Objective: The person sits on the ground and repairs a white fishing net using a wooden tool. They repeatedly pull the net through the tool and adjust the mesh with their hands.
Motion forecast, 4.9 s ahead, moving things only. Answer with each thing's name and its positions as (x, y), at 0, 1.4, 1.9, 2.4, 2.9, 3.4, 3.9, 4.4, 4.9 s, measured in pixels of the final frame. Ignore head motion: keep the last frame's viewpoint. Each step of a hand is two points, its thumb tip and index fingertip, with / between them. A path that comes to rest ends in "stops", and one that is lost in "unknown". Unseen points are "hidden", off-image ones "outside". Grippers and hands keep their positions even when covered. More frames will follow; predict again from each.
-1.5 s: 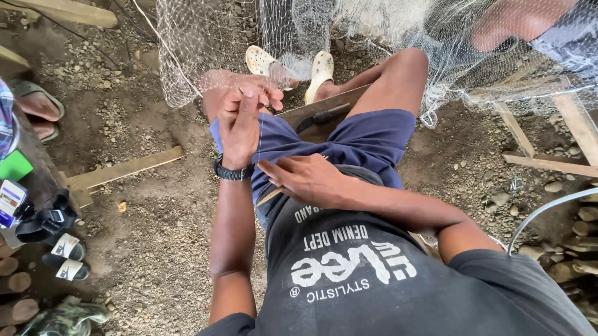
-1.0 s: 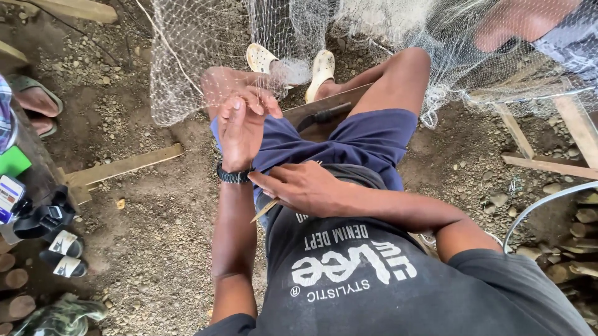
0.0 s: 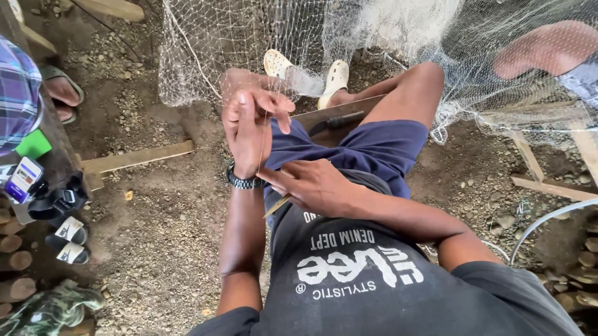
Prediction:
white fishing net: (238, 51) (243, 60) (257, 62) (260, 60) (269, 59) (270, 64) (271, 68) (285, 69) (286, 67)
wooden netting needle: (292, 193) (302, 203) (346, 184) (322, 203) (337, 109) (332, 98) (322, 105) (301, 147) (342, 108)
left hand: (242, 96)/(272, 112) (246, 101)/(276, 113) (260, 102)/(283, 111) (283, 110)/(293, 108) (281, 106)/(300, 113) (279, 112)/(291, 123) (277, 116)/(289, 115) (293, 117)/(305, 115) (306, 126)/(301, 115)
right hand: (277, 183)/(258, 174) (293, 192)/(276, 179) (325, 173)/(309, 164) (305, 216)/(285, 175) (332, 107)/(334, 100) (328, 89)/(327, 95) (309, 114)/(313, 105) (291, 168)/(301, 175) (347, 129)/(340, 112)

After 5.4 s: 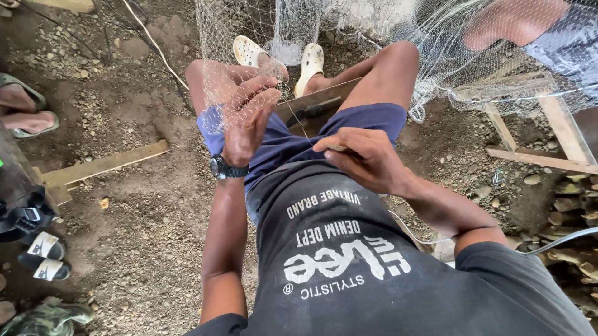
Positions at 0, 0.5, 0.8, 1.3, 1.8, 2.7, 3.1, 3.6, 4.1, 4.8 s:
white fishing net: (252, 54) (247, 50) (253, 45) (216, 34) (202, 20) (197, 7) (188, 18) (163, 33) (196, 36) (219, 27)
wooden netting needle: (344, 149) (326, 186) (310, 160) (308, 141) (294, 135) (296, 130) (299, 131) (301, 96) (266, 86) (267, 105)
left hand: (263, 113)/(267, 104) (264, 104)/(265, 98) (287, 94)/(284, 77) (225, 70)/(225, 65) (169, 41)/(176, 40) (150, 39)/(158, 35) (193, 71)/(208, 53) (167, 81)/(185, 73) (198, 83)/(215, 84) (199, 94)/(204, 84)
right hand: (324, 152)/(315, 150) (317, 188)/(300, 188) (302, 165)/(294, 165) (298, 143)/(283, 135) (285, 133)/(270, 123) (282, 129)/(267, 120) (283, 128)/(269, 125) (297, 98)/(272, 92) (253, 88)/(249, 81) (248, 140)/(232, 138)

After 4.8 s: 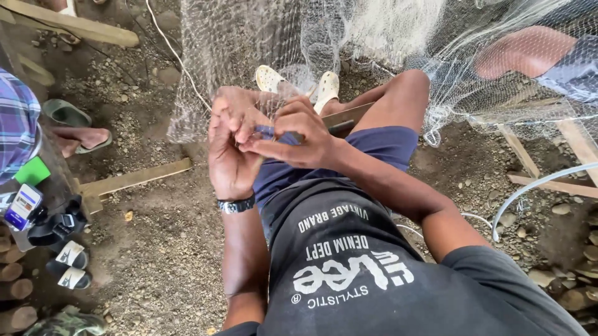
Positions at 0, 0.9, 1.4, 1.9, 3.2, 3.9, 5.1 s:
white fishing net: (248, 58) (202, 70) (199, 61) (212, 62) (237, 67) (244, 74) (232, 74)
wooden netting needle: (285, 123) (305, 175) (349, 205) (408, 150) (317, 177) (304, 110) (329, 166)
left hand: (227, 113)/(231, 105) (197, 110)/(214, 113) (185, 91)/(200, 93) (207, 93)/(219, 96) (241, 113)/(247, 115) (259, 141)/(256, 130) (247, 127)/(242, 123)
right hand: (267, 154)/(253, 151) (293, 175)/(296, 176) (344, 211)/(320, 193) (446, 131)/(417, 148) (306, 176)/(287, 170) (296, 109)/(297, 104) (309, 166)/(300, 158)

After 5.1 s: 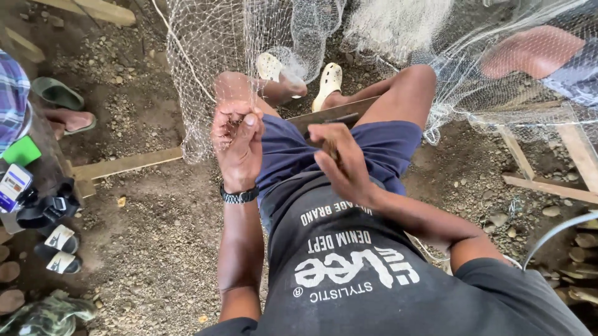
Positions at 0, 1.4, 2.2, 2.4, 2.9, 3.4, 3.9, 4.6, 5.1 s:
white fishing net: (238, 58) (227, 57) (243, 70) (263, 77) (269, 71) (267, 76) (261, 78) (255, 80) (255, 80)
wooden netting needle: (336, 159) (338, 208) (321, 216) (308, 233) (340, 114) (326, 115) (338, 212) (345, 100) (343, 101)
left hand: (251, 115)/(246, 110) (237, 93)/(231, 95) (270, 128)/(255, 105) (299, 134)/(284, 108) (283, 131)/(279, 111) (287, 131)/(286, 110) (287, 123)/(279, 106) (281, 134)/(270, 121) (281, 132)/(271, 118)
right hand: (316, 158)/(306, 148) (325, 206)/(305, 205) (308, 217)/(295, 214) (308, 253)/(274, 220) (334, 109)/(331, 106) (314, 126)/(314, 113) (320, 213)/(325, 226) (323, 98)/(318, 105) (323, 103)/(319, 107)

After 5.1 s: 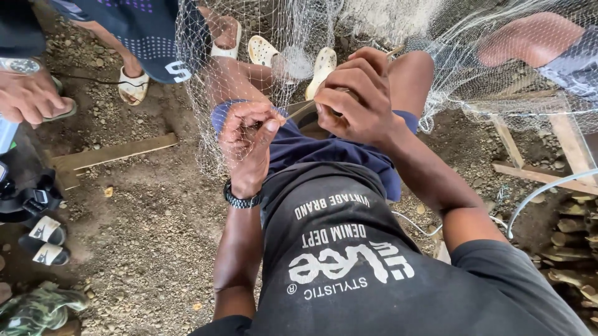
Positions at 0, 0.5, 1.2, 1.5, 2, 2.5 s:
white fishing net: (248, 65) (249, 64) (260, 64) (245, 60) (251, 61) (230, 57)
wooden netting needle: (342, 91) (343, 88) (331, 130) (409, 144) (330, 162) (323, 155)
left hand: (276, 122)/(265, 107) (280, 120)/(270, 109) (296, 117)/(290, 108) (273, 109)/(269, 103) (273, 102)/(270, 95) (255, 109)/(253, 104)
right hand: (321, 92)/(316, 96) (320, 90)/(316, 96) (320, 147)/(305, 128) (399, 145)/(373, 141) (318, 159)/(307, 155) (313, 148)/(291, 141)

